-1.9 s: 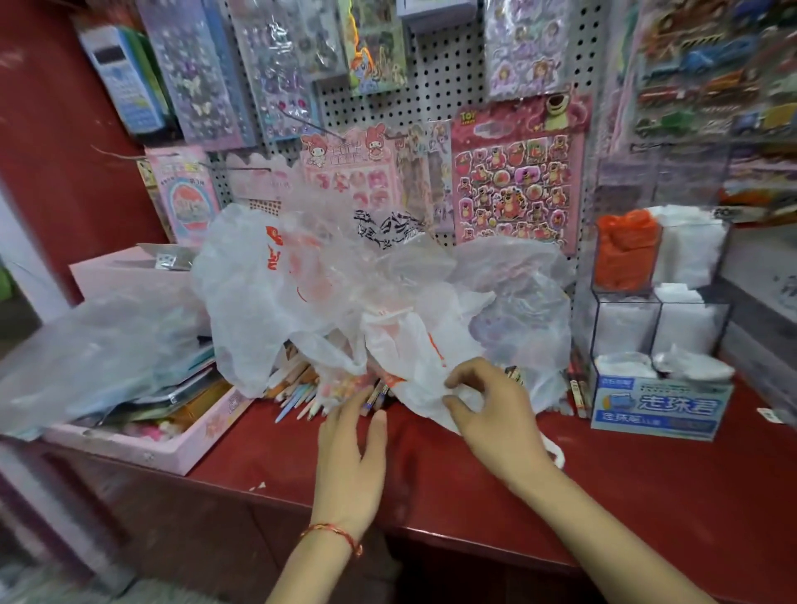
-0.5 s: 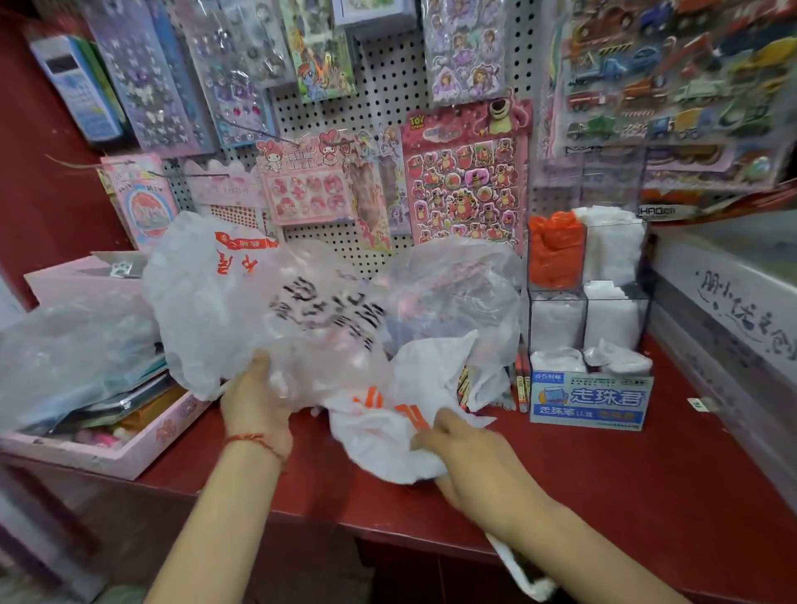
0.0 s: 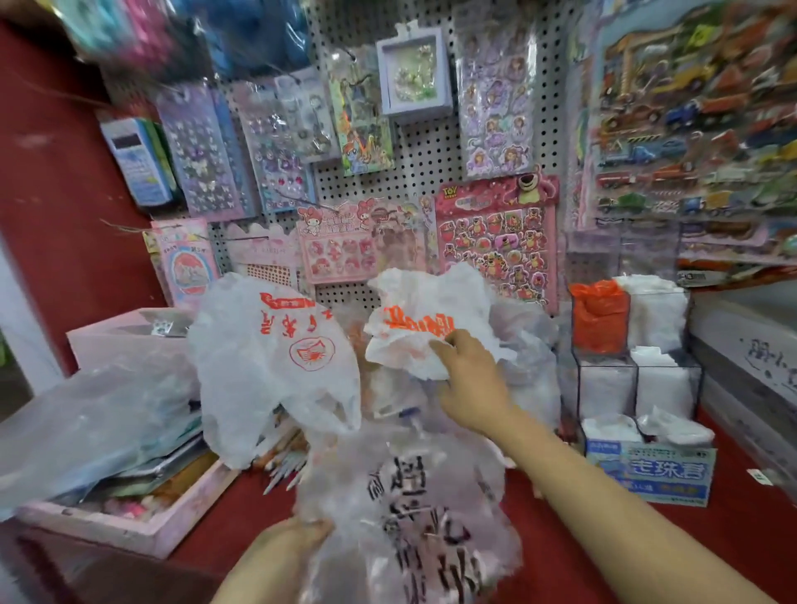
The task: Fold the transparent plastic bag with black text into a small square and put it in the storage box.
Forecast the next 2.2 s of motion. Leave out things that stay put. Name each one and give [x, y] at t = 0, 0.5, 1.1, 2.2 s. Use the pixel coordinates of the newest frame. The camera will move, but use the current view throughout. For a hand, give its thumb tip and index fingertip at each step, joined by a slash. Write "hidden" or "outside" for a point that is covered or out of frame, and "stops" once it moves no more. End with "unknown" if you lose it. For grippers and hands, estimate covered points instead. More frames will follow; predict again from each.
transparent plastic bag with black text: hidden [457, 519] [478, 539] [413, 466]
white plastic bag with large orange characters: [430, 318] [415, 347] [460, 387] [460, 387]
right hand: [444, 375]/[434, 334] [474, 358]/[464, 366] [535, 445]/[542, 452] [497, 461]/[504, 489]

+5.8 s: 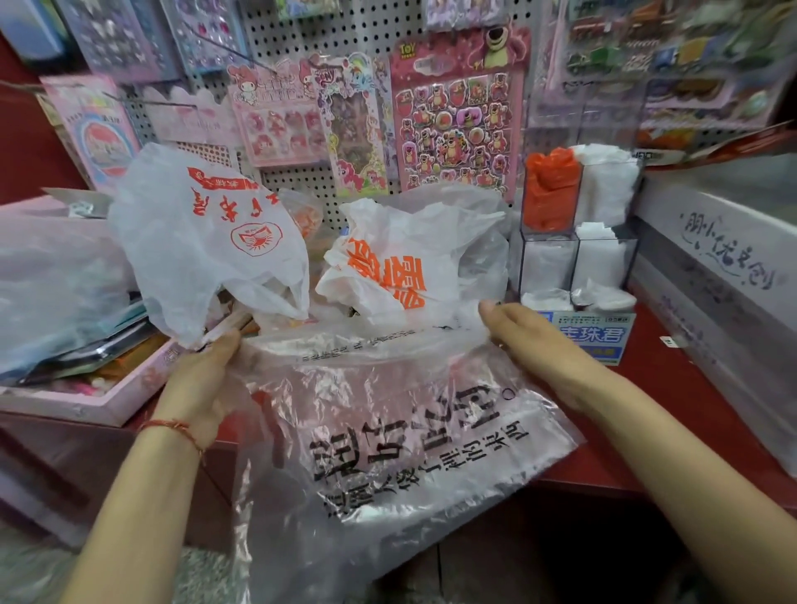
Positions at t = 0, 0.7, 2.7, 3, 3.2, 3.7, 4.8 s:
transparent plastic bag with black text: [386, 436] [385, 453] [448, 435] [435, 432] [424, 435] [422, 461] [493, 457]
left hand: [232, 314]/[246, 328] [469, 302]/[440, 325] unknown
right hand: [471, 305]/[473, 327] [460, 354]/[460, 351] [532, 349]/[538, 378] [529, 343]/[545, 385] [522, 348]/[538, 385] [501, 337]/[509, 369] [545, 302]/[541, 317]

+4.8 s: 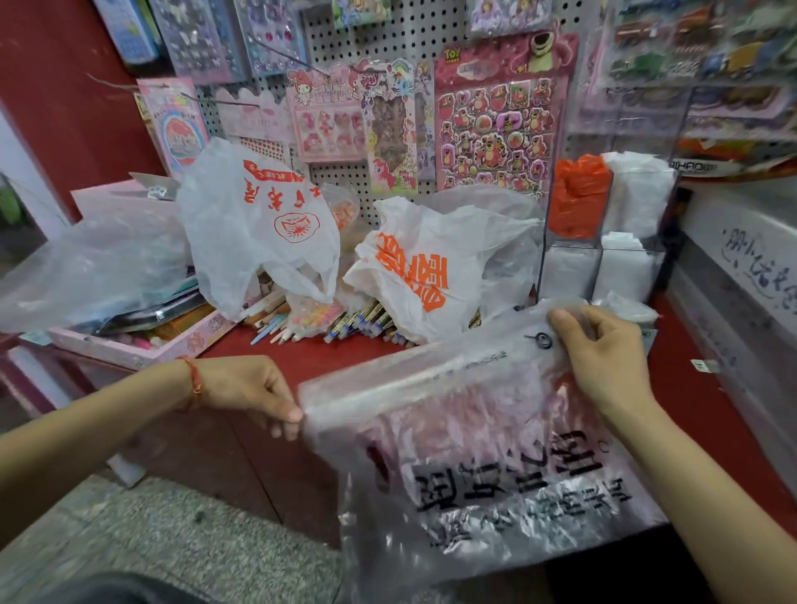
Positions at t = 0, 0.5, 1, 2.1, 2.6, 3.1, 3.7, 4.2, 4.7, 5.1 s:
transparent plastic bag with black text: [479, 448] [436, 453] [409, 375] [407, 381] [410, 396] [411, 392] [420, 388] [409, 397] [403, 399] [408, 395]
left hand: [303, 429]/[294, 440] [402, 350]/[401, 309] [377, 274]/[379, 262] [446, 431]/[444, 417] [282, 456]/[307, 430] [297, 455]/[303, 438] [334, 437]/[329, 422] [211, 422]/[225, 417] [362, 472]/[377, 438] [279, 456]/[295, 448]
right hand: [555, 307]/[550, 323] [497, 314]/[506, 345] [503, 348]/[511, 368] [447, 430]/[440, 376] [466, 457]/[450, 383] [464, 474]/[452, 382] [451, 415]/[445, 390] [454, 487]/[447, 380] [446, 471]/[441, 399] [510, 460]/[476, 427]

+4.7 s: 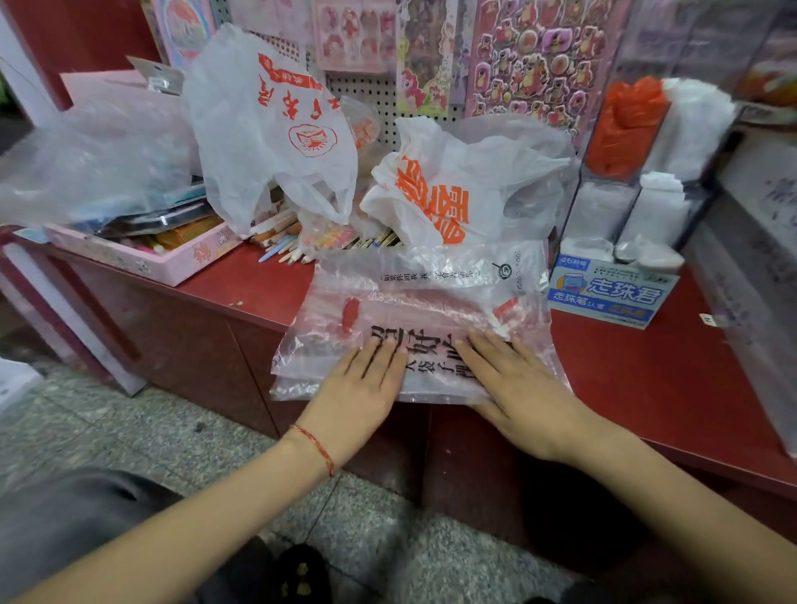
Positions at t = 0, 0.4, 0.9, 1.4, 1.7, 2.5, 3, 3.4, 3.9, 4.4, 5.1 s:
transparent plastic bag with black text: [417, 324] [423, 319] [410, 325] [403, 325] [400, 313] [392, 328] [402, 329] [394, 328] [396, 325] [416, 307] [403, 313]
left hand: [371, 387]/[386, 360] [293, 365]/[307, 361] [316, 315]/[311, 332] [311, 292]/[288, 324] [302, 265]/[293, 298] [427, 331]/[433, 289] [398, 326]/[402, 284] [327, 307]/[321, 270] [387, 351]/[399, 357] [357, 285]/[340, 303] [300, 273]/[292, 268]
right hand: [455, 392]/[454, 326] [516, 388]/[486, 355] [513, 325]/[535, 346] [504, 301]/[522, 333] [510, 304]/[524, 303] [517, 312]/[535, 318] [407, 365]/[421, 306] [445, 380]/[466, 303] [440, 386]/[450, 344] [485, 313]/[498, 324] [486, 304]/[512, 297]

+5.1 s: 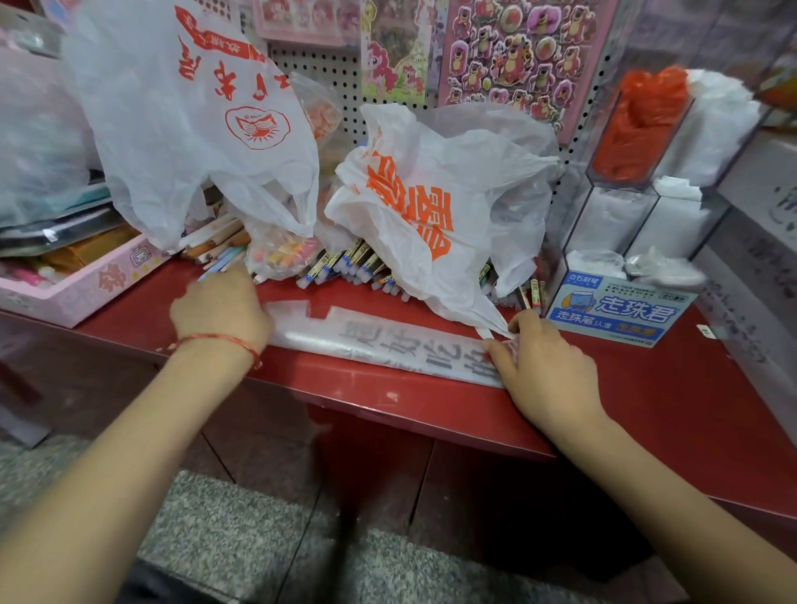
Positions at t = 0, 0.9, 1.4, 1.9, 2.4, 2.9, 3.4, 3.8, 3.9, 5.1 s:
transparent plastic bag with black text: [389, 345] [399, 349] [465, 378] [439, 467] [468, 486] [444, 478] [472, 501] [442, 495] [455, 493] [419, 478]
left hand: [253, 300]/[241, 293] [384, 380]/[358, 306] [486, 371]/[439, 400] [442, 356]/[456, 381] [452, 343]/[422, 386] [427, 364]/[440, 381] [454, 381]/[473, 399] [430, 376]/[455, 388] [434, 377]/[456, 388] [424, 362]/[427, 385]
right hand: [487, 330]/[514, 318] [486, 391]/[480, 359] [519, 318]/[543, 243] [456, 353]/[446, 355] [438, 401]/[429, 406] [451, 374]/[434, 354] [486, 389]/[453, 391] [454, 392]/[468, 408] [454, 388]/[476, 405] [444, 347]/[429, 349]

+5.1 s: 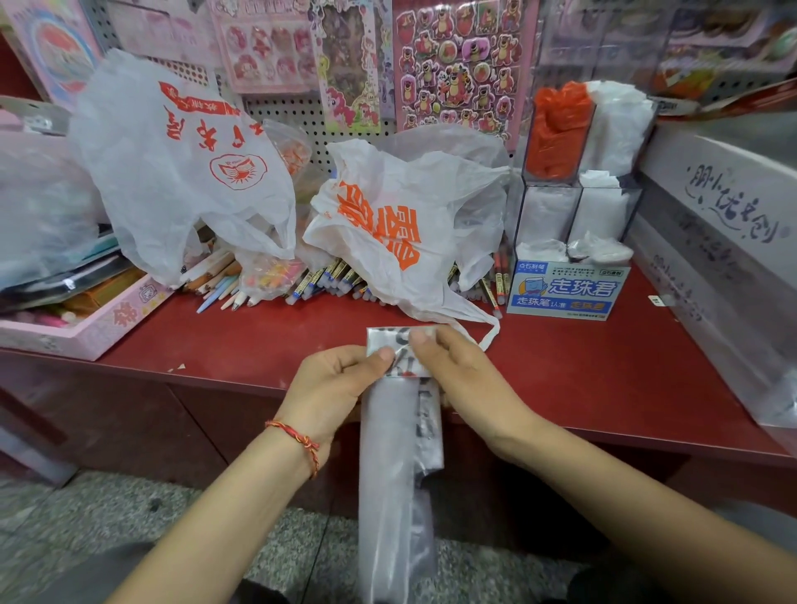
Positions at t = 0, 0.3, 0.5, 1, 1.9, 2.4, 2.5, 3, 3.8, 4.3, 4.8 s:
transparent plastic bag with black text: [396, 448] [417, 457] [417, 456] [424, 438] [437, 446] [438, 433] [463, 429] [452, 438] [411, 401] [424, 387] [420, 374]
left hand: [393, 352]/[398, 371] [393, 337]/[396, 368] [391, 335]/[382, 379] [410, 373]/[422, 372] [440, 378]/[426, 392] [397, 362]/[408, 351] [398, 373]/[412, 357] [386, 351]/[412, 347] [393, 360]/[403, 352] [383, 348]/[411, 362] [401, 365]/[404, 362]
right hand: [405, 336]/[396, 340] [402, 365]/[398, 362] [401, 359]/[396, 357] [427, 354]/[405, 357] [416, 361]/[403, 358] [422, 370]/[404, 352] [429, 370]/[418, 358] [423, 374]/[441, 370] [401, 342]/[393, 342] [418, 383]/[415, 372] [417, 360]/[392, 363]

